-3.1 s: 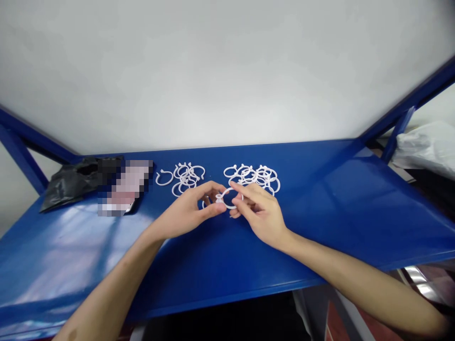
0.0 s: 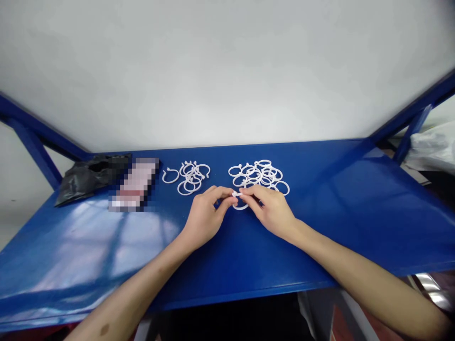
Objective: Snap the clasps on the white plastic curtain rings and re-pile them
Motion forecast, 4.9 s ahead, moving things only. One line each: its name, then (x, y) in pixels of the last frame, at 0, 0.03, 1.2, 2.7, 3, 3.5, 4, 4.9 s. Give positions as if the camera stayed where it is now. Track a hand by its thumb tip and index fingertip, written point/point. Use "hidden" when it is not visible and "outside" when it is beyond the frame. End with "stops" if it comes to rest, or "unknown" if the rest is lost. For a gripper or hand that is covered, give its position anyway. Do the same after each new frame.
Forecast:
white plastic curtain ring: (240, 201) (240, 201) (269, 166) hidden hidden hidden hidden hidden
white plastic curtain ring: (203, 171) (203, 171) (206, 167) (236, 200) (258, 174) hidden hidden hidden
left hand: (234, 196)/(237, 197) (233, 196)/(236, 198) (208, 178)/(209, 174) (232, 195)/(236, 191) (200, 182)/(204, 172) (199, 181)/(204, 178) (199, 173)/(203, 167) (197, 173)/(202, 171)
right hand: (243, 195)/(238, 196) (243, 196)/(237, 196) (266, 162)/(262, 159) (242, 201)/(233, 198) (256, 178)/(250, 176) (246, 186)/(243, 185) (241, 196)/(235, 192) (250, 188)/(242, 175)

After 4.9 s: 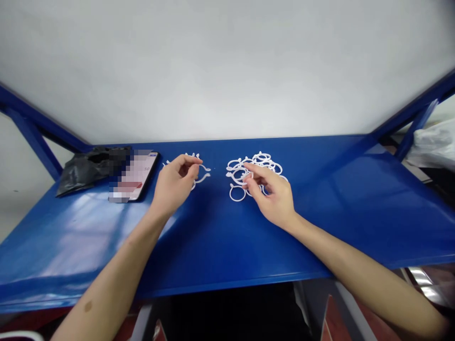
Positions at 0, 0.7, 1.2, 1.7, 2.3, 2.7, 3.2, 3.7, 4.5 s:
white plastic curtain ring: (200, 174) (237, 182) (231, 191) (254, 176) hidden hidden hidden hidden hidden
white plastic curtain ring: hidden (183, 176) (183, 176) (185, 174) (188, 171) (195, 164) (233, 189) (239, 178) hidden
left hand: (197, 166)/(202, 164) (230, 180)/(232, 185) (226, 183)/(225, 193) (206, 175)/(204, 171) (186, 173)/(189, 173) (196, 166)/(197, 163) (231, 189)/(236, 192) (224, 180)/(227, 173) (193, 168)/(195, 165)
right hand: (250, 181)/(242, 168) (241, 188)/(240, 174) (239, 192)/(229, 183) (250, 177)/(247, 171) (247, 181)/(244, 179) (240, 191)/(235, 183) (243, 190)/(235, 185) (247, 180)/(239, 175) (239, 179)/(238, 175)

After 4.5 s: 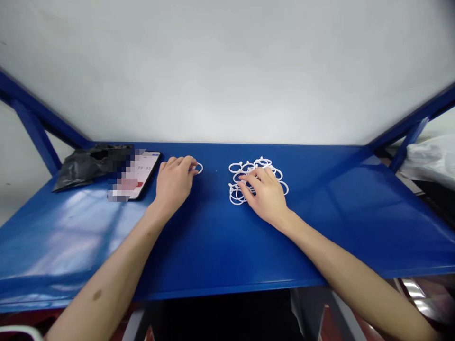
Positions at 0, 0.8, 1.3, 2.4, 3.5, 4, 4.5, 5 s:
white plastic curtain ring: (191, 168) (229, 189) (231, 190) (264, 172) hidden hidden hidden hidden
white plastic curtain ring: (184, 185) (184, 185) (184, 185) (186, 183) (234, 190) (231, 195) stops
left hand: (195, 169)/(196, 167) (234, 194)/(235, 183) (231, 183)/(230, 178) (188, 173)/(192, 165) (227, 187)/(230, 180) (228, 191)/(232, 192) (229, 194)/(232, 197) (230, 192)/(232, 196)
right hand: (240, 182)/(239, 178) (241, 191)/(236, 186) (242, 192)/(234, 183) (261, 172)/(255, 170) (237, 198)/(234, 187) (241, 199)/(234, 194) (243, 201)/(232, 197) (239, 200)/(230, 194)

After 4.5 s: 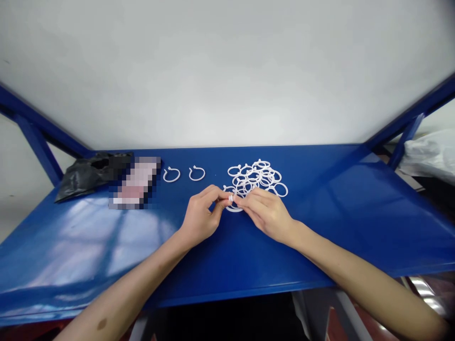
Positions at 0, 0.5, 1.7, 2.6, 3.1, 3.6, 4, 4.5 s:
white plastic curtain ring: (197, 173) (197, 173) (234, 191) (232, 192) (231, 199) (261, 170) hidden hidden
white plastic curtain ring: (171, 174) (171, 174) (171, 174) (171, 174) (171, 174) (175, 173) (179, 173) (214, 175)
left hand: (228, 198)/(232, 201) (230, 196)/(232, 199) (230, 200)/(237, 200) (227, 191)/(229, 189) (224, 196)/(229, 201) (184, 171)/(181, 167) (184, 174)/(182, 178) (216, 185)/(216, 188)
right hand: (243, 204)/(232, 201) (239, 204)/(229, 198) (240, 191)/(241, 173) (240, 195)/(230, 186) (239, 204)/(225, 197) (258, 172)/(257, 165) (257, 174)/(255, 174) (242, 189)/(240, 179)

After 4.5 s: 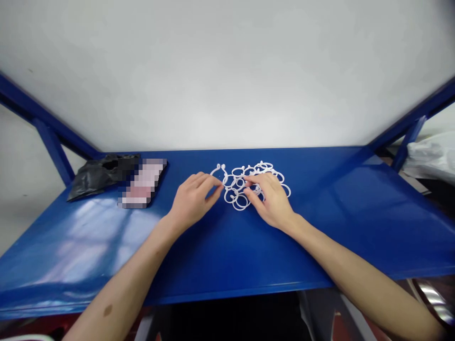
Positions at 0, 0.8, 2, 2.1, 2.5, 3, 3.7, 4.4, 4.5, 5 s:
white plastic curtain ring: (219, 175) (234, 192) (233, 196) (235, 195) (236, 197) (236, 195) (272, 169) hidden hidden hidden
pile of white curtain rings: (257, 182) (257, 182) (257, 182) (257, 182) (257, 182) (257, 182) (257, 182) (259, 185) (259, 184) (272, 182)
left hand: (221, 186)/(220, 188) (232, 194)/(231, 186) (229, 193)/(229, 197) (231, 194)/(229, 197) (231, 194)/(229, 200) (232, 195)/(229, 194) (210, 183)/(204, 173) (242, 206)/(234, 173) (247, 206)/(238, 174) (267, 197)/(259, 172)
right hand: (246, 190)/(244, 180) (240, 199)/(237, 194) (242, 199)/(235, 197) (241, 198)/(235, 197) (242, 198)/(234, 198) (241, 194)/(235, 193) (269, 162)/(267, 160) (246, 188)/(248, 171) (247, 186)/(249, 170) (257, 174)/(260, 165)

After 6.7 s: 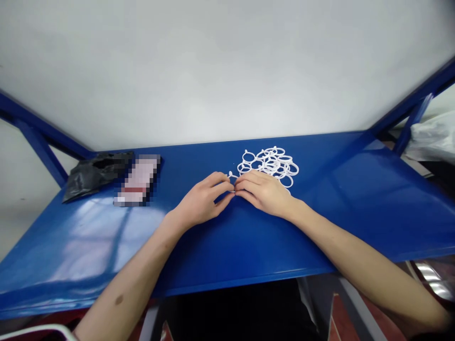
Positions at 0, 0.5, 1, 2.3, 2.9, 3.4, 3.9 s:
white plastic curtain ring: (234, 182) (231, 178) (195, 172) (192, 170) stops
white plastic curtain ring: hidden hidden (256, 186) (231, 192) (235, 180) (234, 182) (231, 179)
left hand: (232, 194)/(235, 193) (229, 185)/(228, 190) (198, 172)/(200, 167) (219, 186)/(227, 188) (233, 192)/(235, 194) (229, 187)/(230, 196) (223, 187)/(227, 194)
right hand: (237, 192)/(235, 191) (234, 189)/(235, 187) (259, 182)/(257, 184) (235, 199)/(234, 197) (239, 187)/(239, 190) (241, 188)/(240, 194) (235, 187)/(238, 191)

